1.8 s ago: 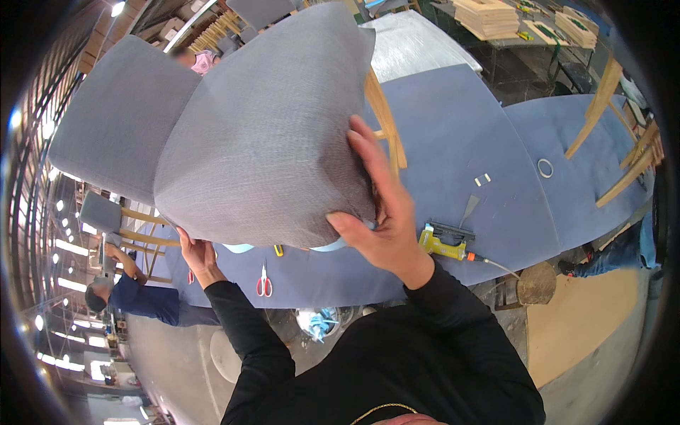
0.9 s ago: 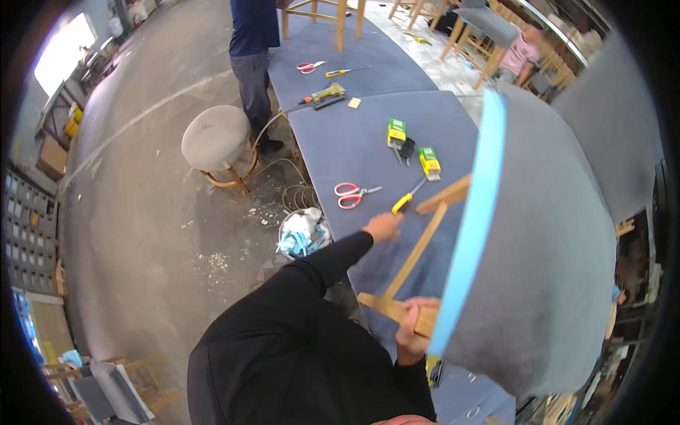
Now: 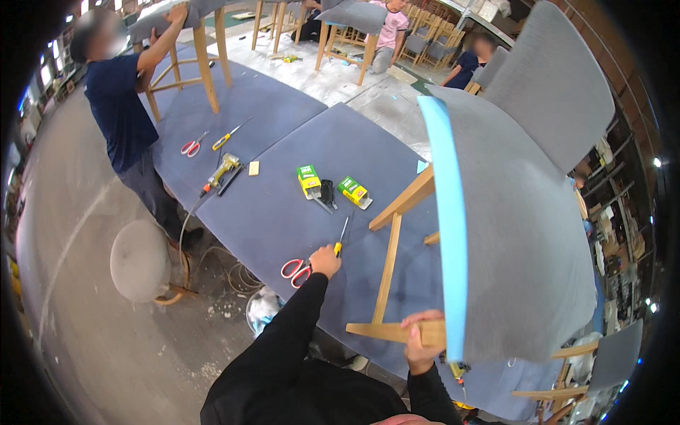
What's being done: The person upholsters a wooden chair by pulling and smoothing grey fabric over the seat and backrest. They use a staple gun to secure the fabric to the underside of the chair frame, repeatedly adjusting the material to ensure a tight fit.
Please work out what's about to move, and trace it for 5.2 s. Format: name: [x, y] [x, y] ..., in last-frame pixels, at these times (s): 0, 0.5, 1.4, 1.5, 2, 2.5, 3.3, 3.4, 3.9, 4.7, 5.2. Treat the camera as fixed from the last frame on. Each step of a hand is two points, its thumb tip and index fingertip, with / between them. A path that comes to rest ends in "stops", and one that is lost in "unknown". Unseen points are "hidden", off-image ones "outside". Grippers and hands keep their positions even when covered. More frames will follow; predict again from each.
wooden chair with grey fabric upholstery: [510, 228] [489, 211] [469, 216] [473, 214] [482, 189] [481, 174] [491, 156] [492, 154] [493, 148] [505, 141] [507, 136]
yellow-handled screwdriver: [339, 244] [315, 318] [414, 389] [432, 372] [497, 252] [515, 175] [535, 127] [536, 98] [548, 133] [544, 143] [547, 147]
left hand: [338, 256]/[330, 251] [319, 328]/[321, 319] [405, 402]/[389, 372] [414, 385]/[415, 364] [494, 284]/[511, 252] [516, 216]/[534, 191] [552, 167]/[560, 146] [558, 126]/[561, 111] [565, 171]/[574, 156] [552, 169]/[571, 163] [558, 165]/[575, 170]
right hand: [410, 326]/[422, 315] [416, 326]/[430, 303] [510, 330]/[493, 305] [514, 325]/[494, 303] [547, 269]/[520, 266] [555, 243]/[528, 236] [552, 241]/[526, 241] stops

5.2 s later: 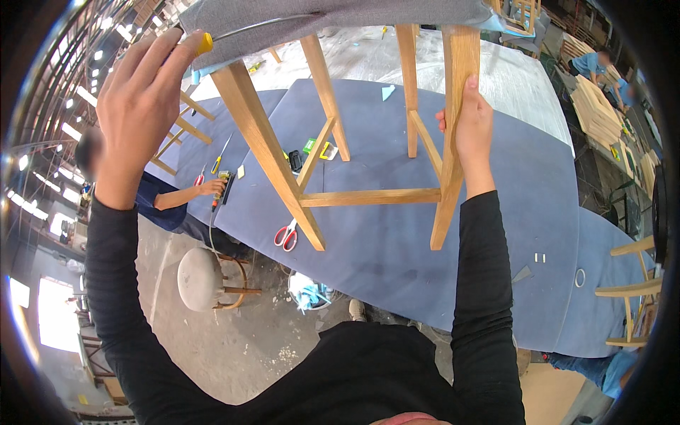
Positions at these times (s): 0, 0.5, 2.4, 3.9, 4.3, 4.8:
wooden chair with grey fabric upholstery: [345, 16] [345, 24] [414, 91] [410, 85] [372, 90] [462, 66]
yellow-handled screwdriver: [206, 41] [204, 35] hidden [322, 249] stops
left hand: [183, 60]/[200, 34] [168, 50]/[197, 29] [380, 253]/[376, 212] [453, 253]/[439, 217] [326, 203]/[332, 199] [253, 58]/[270, 56]
right hand: [471, 78]/[448, 104] [476, 85]/[450, 111] [521, 159]/[525, 160] [605, 170]/[589, 137] [408, 199]/[466, 108] [400, 179]/[435, 128]

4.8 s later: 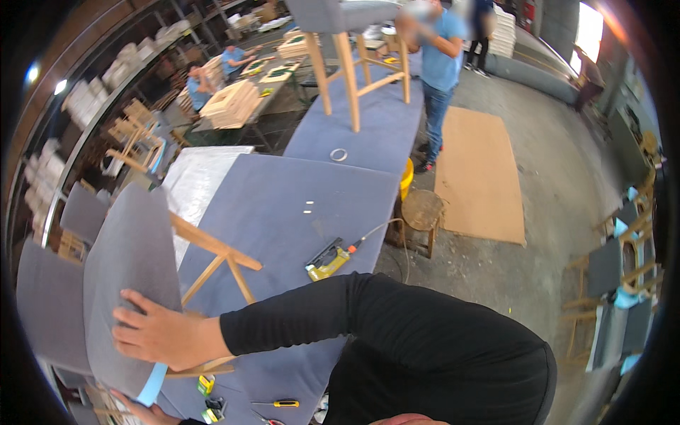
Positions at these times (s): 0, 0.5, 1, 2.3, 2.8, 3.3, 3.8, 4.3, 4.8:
wooden chair with grey fabric upholstery: [130, 287] [131, 284] [131, 308] [122, 339] [137, 304] [154, 290] [143, 293] [145, 295] [139, 314]
left hand: [114, 395]/[117, 386] [115, 387]/[111, 385] [132, 399]/[129, 395] [147, 396]/[145, 389] [147, 395]/[149, 395] [149, 401]/[155, 400] [146, 407]/[151, 404] [144, 406]/[147, 401] [141, 394]/[160, 390]
right hand: [152, 363]/[127, 346] [153, 359]/[125, 343] [178, 306]/[137, 288] [140, 367]/[108, 333] [74, 327]/[56, 309] [151, 350]/[136, 340] [187, 294]/[166, 238] [186, 291]/[166, 245] [164, 168]/[155, 175]

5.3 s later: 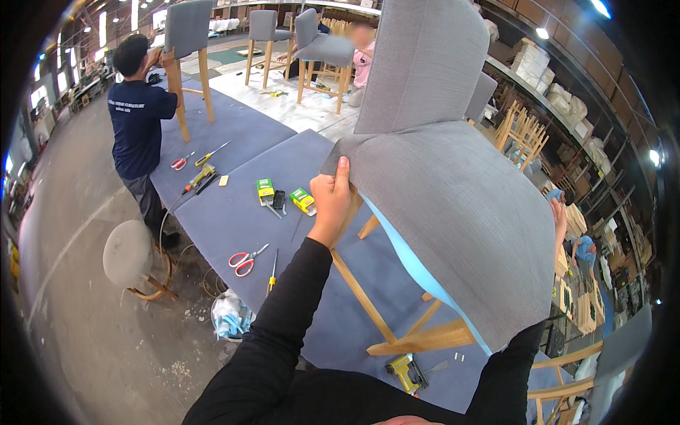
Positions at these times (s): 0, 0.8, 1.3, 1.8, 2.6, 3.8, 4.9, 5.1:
wooden chair with grey fabric upholstery: [452, 218] [428, 234] [521, 261] [503, 249] [477, 232] [461, 232] stops
right hand: [565, 207]/[551, 197] [559, 233]/[555, 216] [516, 302]/[522, 269] [573, 270]/[566, 253] [550, 253]/[529, 241] [458, 339]/[533, 355] [411, 315]/[410, 294] [411, 319]/[421, 293]

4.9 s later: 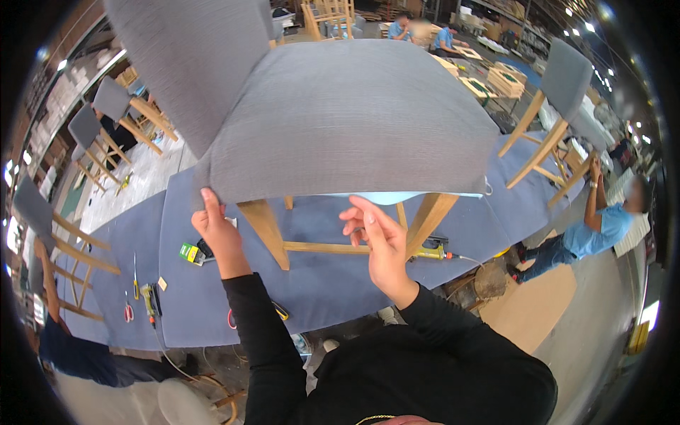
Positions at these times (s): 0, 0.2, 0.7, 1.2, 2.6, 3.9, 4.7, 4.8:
wooden chair with grey fabric upholstery: [340, 127] [341, 125] [357, 127] [318, 142] [350, 125] [318, 136] [316, 144] [323, 150]
left hand: [203, 190]/[220, 213] [196, 197]/[211, 222] [189, 201]/[205, 224] [180, 203]/[199, 223] [183, 205]/[196, 225] [185, 204]/[199, 224] stops
right hand: [364, 219]/[347, 206] [367, 222]/[353, 197] [334, 188]/[321, 196] [398, 207]/[378, 218] [447, 198]/[452, 221] [556, 112]/[513, 83] [515, 70]/[491, 47] [497, 61]/[475, 43]

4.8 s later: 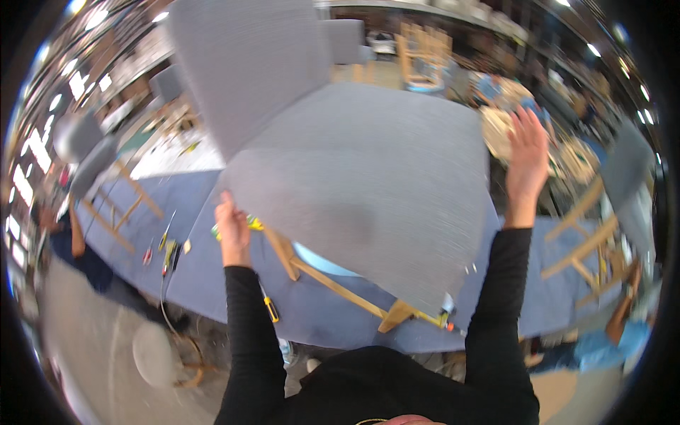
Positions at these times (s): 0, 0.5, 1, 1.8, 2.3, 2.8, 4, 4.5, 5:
wooden chair with grey fabric upholstery: [356, 186] [360, 182] [348, 175] [346, 187] [358, 194] [375, 188] [354, 168] [354, 151] [352, 154]
left hand: [223, 193]/[229, 207] [233, 197]/[246, 198] [240, 200]/[252, 196] [233, 198]/[244, 195] [225, 192]/[241, 185] [228, 194]/[242, 183] [228, 204]/[240, 213] [239, 206]/[247, 213] [239, 206]/[249, 210]
right hand: [546, 134]/[529, 110] [493, 83]/[472, 75] [487, 116]/[475, 93] [451, 304]/[443, 254] [430, 332]/[432, 330] [408, 305]/[401, 319] [419, 278]/[418, 280] [343, 243]/[332, 227] [334, 205]/[323, 228]

